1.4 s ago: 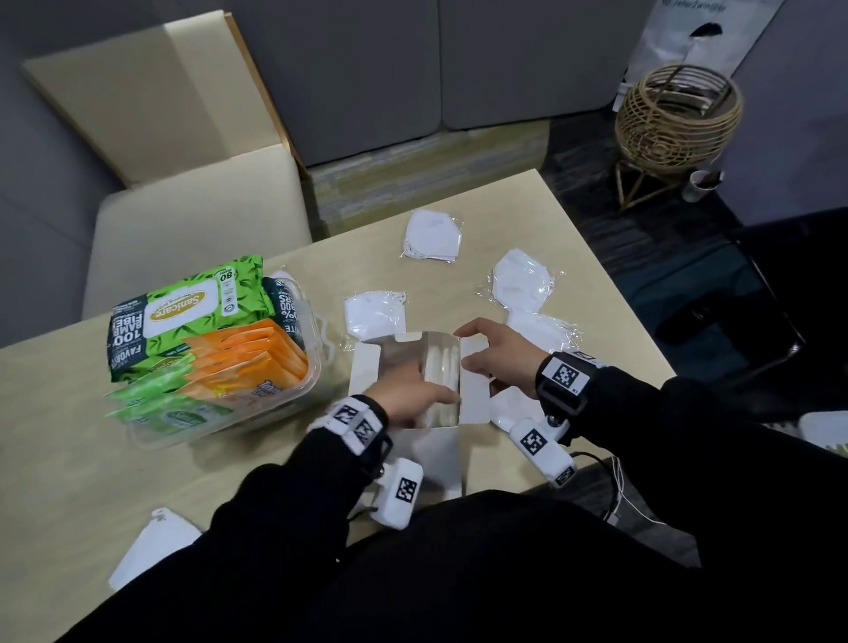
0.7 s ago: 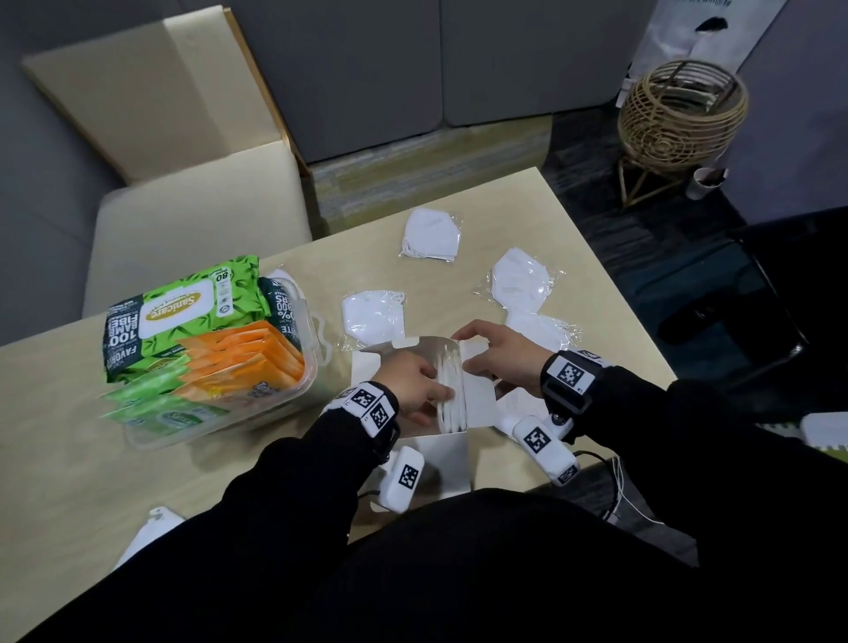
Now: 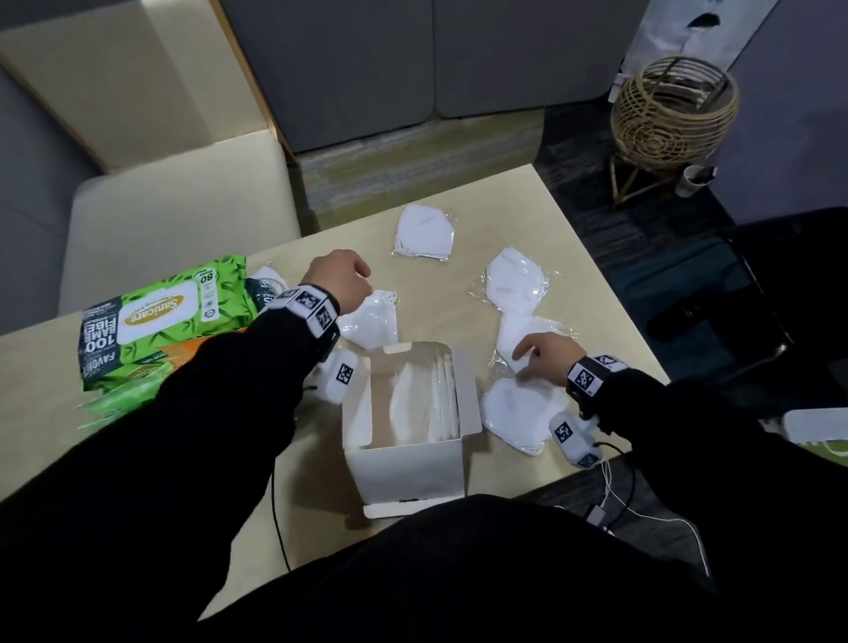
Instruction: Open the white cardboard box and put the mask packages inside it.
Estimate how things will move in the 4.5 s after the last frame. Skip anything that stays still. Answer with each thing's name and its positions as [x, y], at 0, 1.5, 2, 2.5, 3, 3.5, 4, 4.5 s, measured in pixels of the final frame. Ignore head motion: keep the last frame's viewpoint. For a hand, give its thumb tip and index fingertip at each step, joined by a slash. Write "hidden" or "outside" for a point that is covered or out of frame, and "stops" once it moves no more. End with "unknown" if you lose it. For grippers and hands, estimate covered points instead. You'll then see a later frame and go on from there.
wrapped white mask: [371, 321] [403, 273] [486, 245] [457, 250] [426, 250] [439, 235] [425, 272] [315, 267]
wrapped white mask: [527, 338] [515, 296] [506, 250] hidden hidden hidden hidden hidden
wrapped white mask: [514, 281] [514, 281] [514, 281] [514, 281] [506, 299] [466, 258] [468, 256] [463, 296]
left hand: [365, 286]/[370, 275] [399, 280]/[378, 281] [485, 262]/[478, 238] [430, 265]/[427, 261] [409, 259]/[407, 255] [436, 261]/[431, 224] [459, 335]/[425, 247] [305, 273]/[316, 266]
right hand: [516, 380]/[515, 360] [537, 302]/[527, 295] [506, 256]/[508, 262] [500, 247]/[486, 258] [501, 292]/[529, 273] [462, 243]/[467, 260] [445, 298]/[432, 285] [490, 333]/[478, 307]

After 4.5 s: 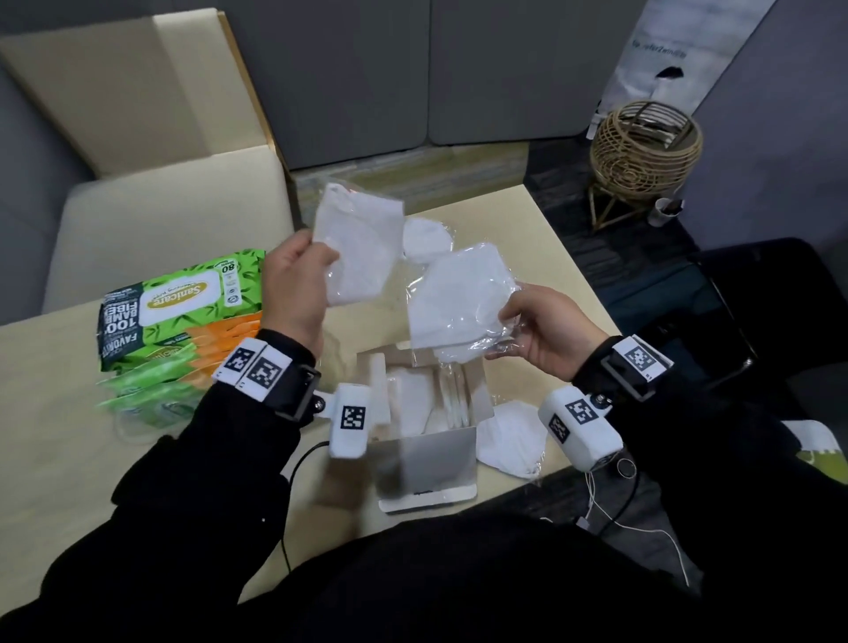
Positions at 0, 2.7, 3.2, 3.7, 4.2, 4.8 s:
white cardboard box: [423, 424] [410, 407] [414, 414] [414, 414] [414, 414] [436, 412]
wrapped white mask: [359, 243] [324, 335] [332, 332] [389, 358] [403, 370] [413, 382]
wrapped white mask: [460, 302] hidden [396, 363] hidden hidden hidden
left hand: [334, 258]/[346, 251] [302, 336]/[286, 292] [314, 331]/[296, 285] [415, 354]/[379, 316] [429, 381]/[395, 323] [405, 387]/[381, 352]
right hand: [500, 318]/[487, 297] [395, 379]/[389, 369] [427, 348]/[411, 350] [411, 353]/[401, 331] [403, 329]/[405, 346] [411, 349]/[407, 316]

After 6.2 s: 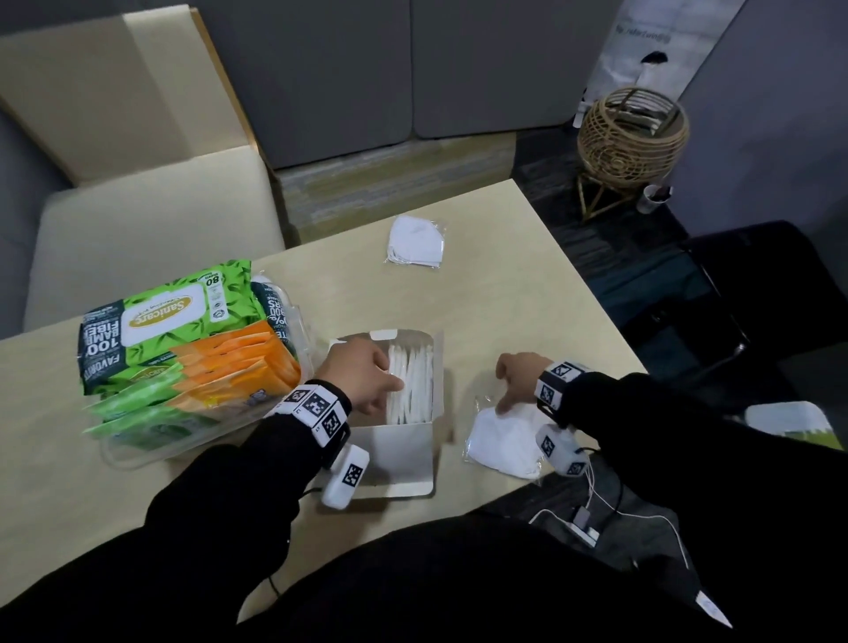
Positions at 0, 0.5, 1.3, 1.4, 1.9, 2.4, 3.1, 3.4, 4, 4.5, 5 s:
wrapped white mask: [506, 440] [494, 389] [419, 240] [411, 236] [396, 234] [435, 231] [333, 343] [301, 319] [283, 312] [293, 346] [363, 355]
left hand: [397, 385]/[383, 375] [407, 376]/[382, 383] [365, 356]/[383, 355] [364, 353]/[383, 360] [384, 376]/[379, 364] [366, 378]/[380, 367] [344, 364]/[348, 339] [312, 343]/[291, 313] [291, 341]/[272, 300] [298, 366]/[282, 329] [352, 376]/[351, 347]
right hand: [494, 415]/[502, 379] [494, 374]/[505, 365] [436, 241]/[440, 239] [431, 240]/[434, 237] [416, 250]/[426, 247] [455, 236]/[456, 233] [356, 330]/[371, 333] [391, 346]/[365, 357] [389, 355]/[333, 359] [388, 373]/[379, 370] [424, 356]/[398, 354]

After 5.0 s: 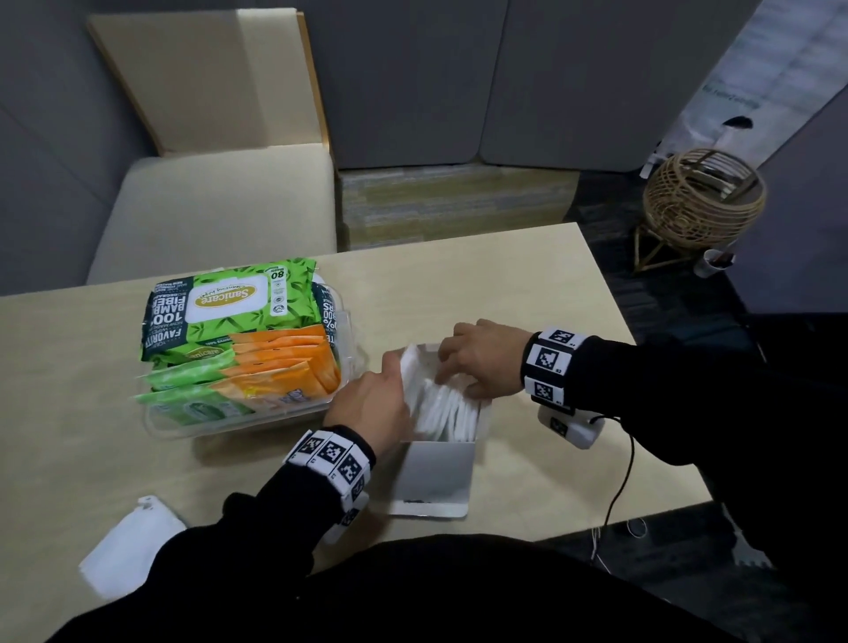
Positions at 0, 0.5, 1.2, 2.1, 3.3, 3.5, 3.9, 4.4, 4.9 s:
white cardboard box: [435, 435] [439, 428] [436, 429] [415, 428] stops
wrapped white mask: [131, 548] [131, 548] [131, 548] hidden [173, 461] [177, 463] [177, 460] [173, 454] [149, 451]
wrapped white mask: hidden hidden hidden hidden [188, 366] [205, 364] [199, 367] [165, 358] [148, 412]
left hand: [390, 393]/[394, 363] [432, 397]/[416, 402] [406, 412]/[414, 411] [225, 352]/[241, 345] [168, 372]/[162, 362] [204, 375]/[181, 351] [154, 375]/[157, 365] [156, 361]/[156, 364] [125, 407]/[113, 401]
right hand: [464, 388]/[437, 379] [471, 372]/[463, 350] [480, 359]/[470, 359] [331, 317]/[320, 317] [164, 464]/[203, 461] [170, 463]/[200, 467] [168, 461]/[213, 438] [176, 450]/[209, 422] [146, 437]/[173, 423]

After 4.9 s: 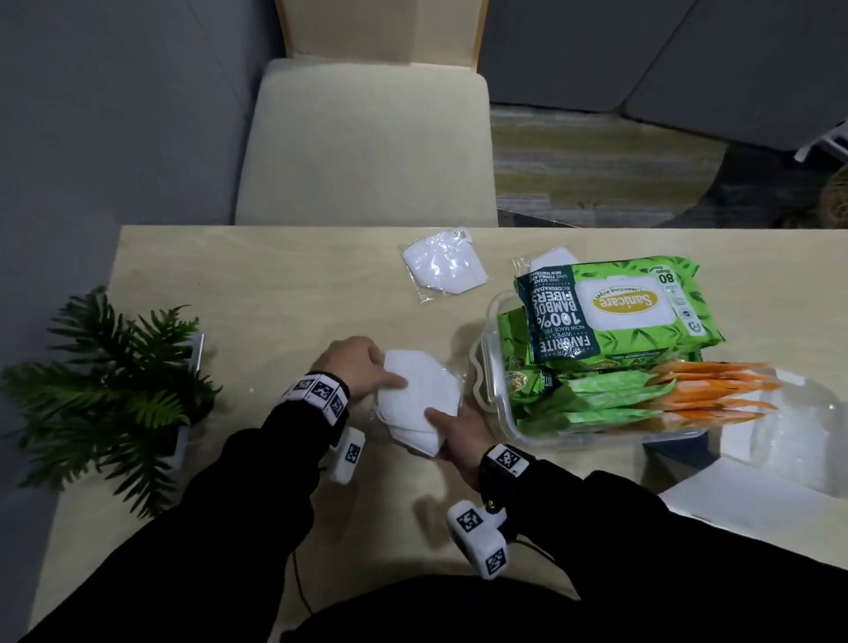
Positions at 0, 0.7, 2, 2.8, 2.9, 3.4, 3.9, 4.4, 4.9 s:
wrapped white mask: [413, 427] [422, 424] outside outside outside outside outside hidden hidden
wrapped white mask: [445, 262] [402, 308] outside outside outside outside outside outside outside
left hand: [405, 383]/[377, 370] [400, 306]/[373, 272] [807, 385]/[772, 346] outside outside outside outside outside outside
right hand: [421, 415]/[428, 399] [440, 407]/[439, 401] outside outside outside outside outside outside outside

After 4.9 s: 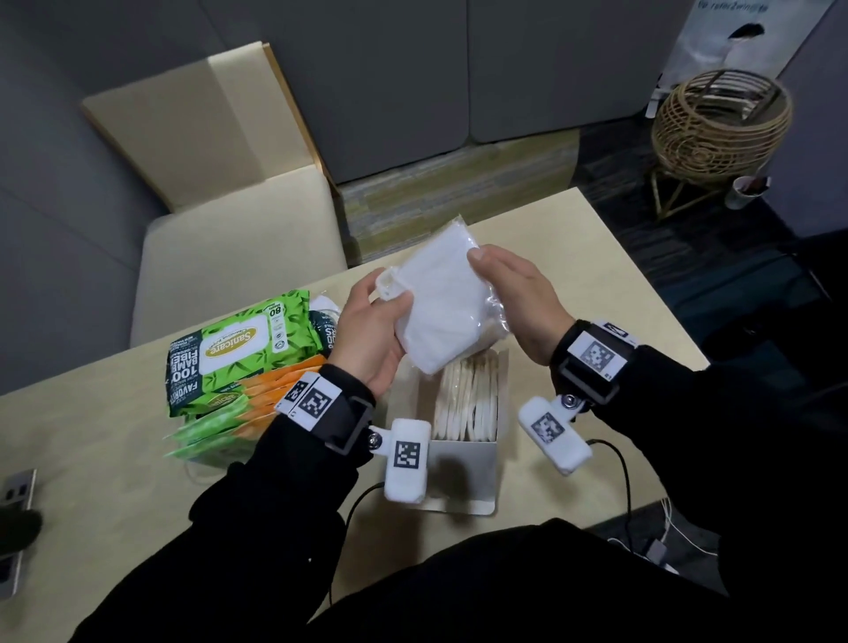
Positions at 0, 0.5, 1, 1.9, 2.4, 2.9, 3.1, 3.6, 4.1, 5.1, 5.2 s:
wrapped white mask: [443, 297] [432, 321] [418, 280] [406, 387] [396, 377] [432, 367] [430, 361] hidden hidden hidden hidden
left hand: [406, 298]/[391, 272] [391, 321]/[376, 288] [397, 300]/[381, 249] [397, 369]/[397, 327] [385, 350]/[375, 334] [428, 366]/[416, 354] [432, 377]/[423, 346] [426, 390]/[419, 371] [404, 390]/[409, 388] [295, 355]/[297, 328] [292, 354]/[294, 325]
right hand: [469, 253]/[460, 278] [480, 284]/[461, 300] [441, 286]/[430, 258] [453, 379]/[449, 380] [447, 393]/[427, 370] [455, 395]/[439, 396] [447, 384]/[442, 387] [438, 370]/[442, 361] [436, 357]/[428, 353] [344, 317]/[334, 318] [348, 326]/[346, 327]

